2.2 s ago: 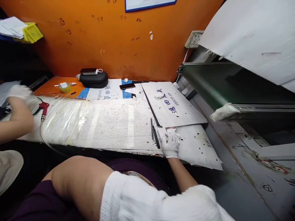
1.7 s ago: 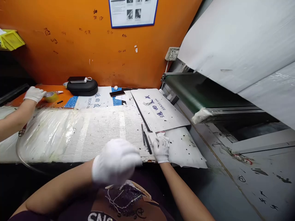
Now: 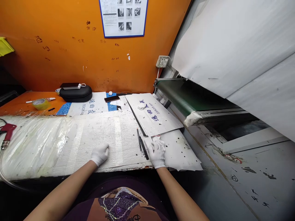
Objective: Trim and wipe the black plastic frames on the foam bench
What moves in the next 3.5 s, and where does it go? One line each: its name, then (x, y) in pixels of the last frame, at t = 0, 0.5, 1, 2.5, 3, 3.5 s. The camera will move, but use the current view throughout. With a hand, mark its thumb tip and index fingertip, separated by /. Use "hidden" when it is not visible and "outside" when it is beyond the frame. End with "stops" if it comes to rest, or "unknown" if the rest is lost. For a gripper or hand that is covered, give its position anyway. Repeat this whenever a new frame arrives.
black plastic frame: hidden (199, 89) (199, 89) hidden (148, 114) (111, 140)
left hand: (106, 149)/(107, 152) (106, 149)/(107, 152) (106, 148)/(106, 151) (106, 148)/(107, 152) (107, 137)/(110, 140) (103, 144)/(98, 139)

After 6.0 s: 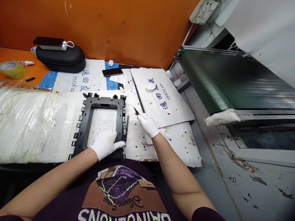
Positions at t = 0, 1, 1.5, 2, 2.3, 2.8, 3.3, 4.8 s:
black plastic frame: (101, 127) (101, 125) (101, 125) (101, 125) (101, 125) (101, 124) (102, 124) (99, 142)
black trimming knife: hidden (131, 111) (129, 111) (129, 113) (133, 112) (141, 110) (134, 132) (132, 195)
left hand: (124, 142)/(115, 139) (129, 119)/(124, 110) (129, 118)/(123, 109) (127, 117)/(123, 109) (126, 117)/(123, 109) (130, 116)/(125, 107) (126, 141)/(121, 132) (117, 180)/(121, 147)

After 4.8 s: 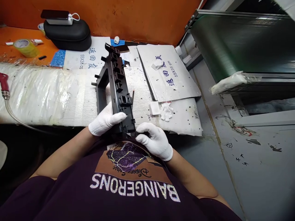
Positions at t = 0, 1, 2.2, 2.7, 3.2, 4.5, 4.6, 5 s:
black plastic frame: (114, 90) (113, 94) (116, 88) (121, 89) (119, 89) (114, 85) stops
black trimming knife: (140, 134) hidden (139, 144) (138, 148) stops
left hand: (130, 114)/(130, 101) (132, 114)/(134, 104) (134, 122)/(135, 101) (137, 129)/(139, 104) (136, 127)/(136, 104) (128, 115)/(129, 98) (127, 115)/(129, 98) (124, 113)/(130, 96)
right hand: (135, 137)/(137, 134) (148, 147)/(130, 137) (137, 141)/(143, 145) (137, 149)/(147, 149) (141, 151)/(148, 150) (141, 148)/(146, 151) stops

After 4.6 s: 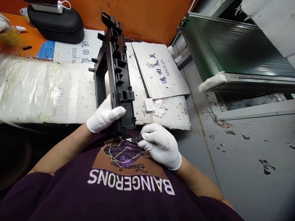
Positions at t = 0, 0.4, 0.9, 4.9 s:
black trimming knife: (136, 139) (136, 139) (136, 139) (148, 118)
right hand: (139, 141)/(145, 143) (138, 139)/(145, 145) (140, 140)/(146, 147) (128, 120)/(132, 122)

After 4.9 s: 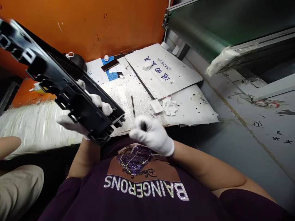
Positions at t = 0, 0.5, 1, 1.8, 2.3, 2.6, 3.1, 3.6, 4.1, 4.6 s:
black plastic frame: hidden (86, 100) hidden hidden hidden hidden (76, 103) (75, 102) (78, 102) (70, 103)
black trimming knife: (143, 126) (129, 114) (134, 129) (129, 133) (132, 131) (130, 132) (130, 131) (129, 130) (129, 129) (135, 125)
right hand: (122, 133)/(132, 132) (117, 117)/(118, 118) (140, 132)/(131, 131) (126, 133)/(132, 136) (134, 132)/(134, 133) (129, 133)/(131, 134) (129, 133)/(131, 133) (128, 132)/(129, 132) (125, 132)/(127, 132) (125, 131)/(126, 130)

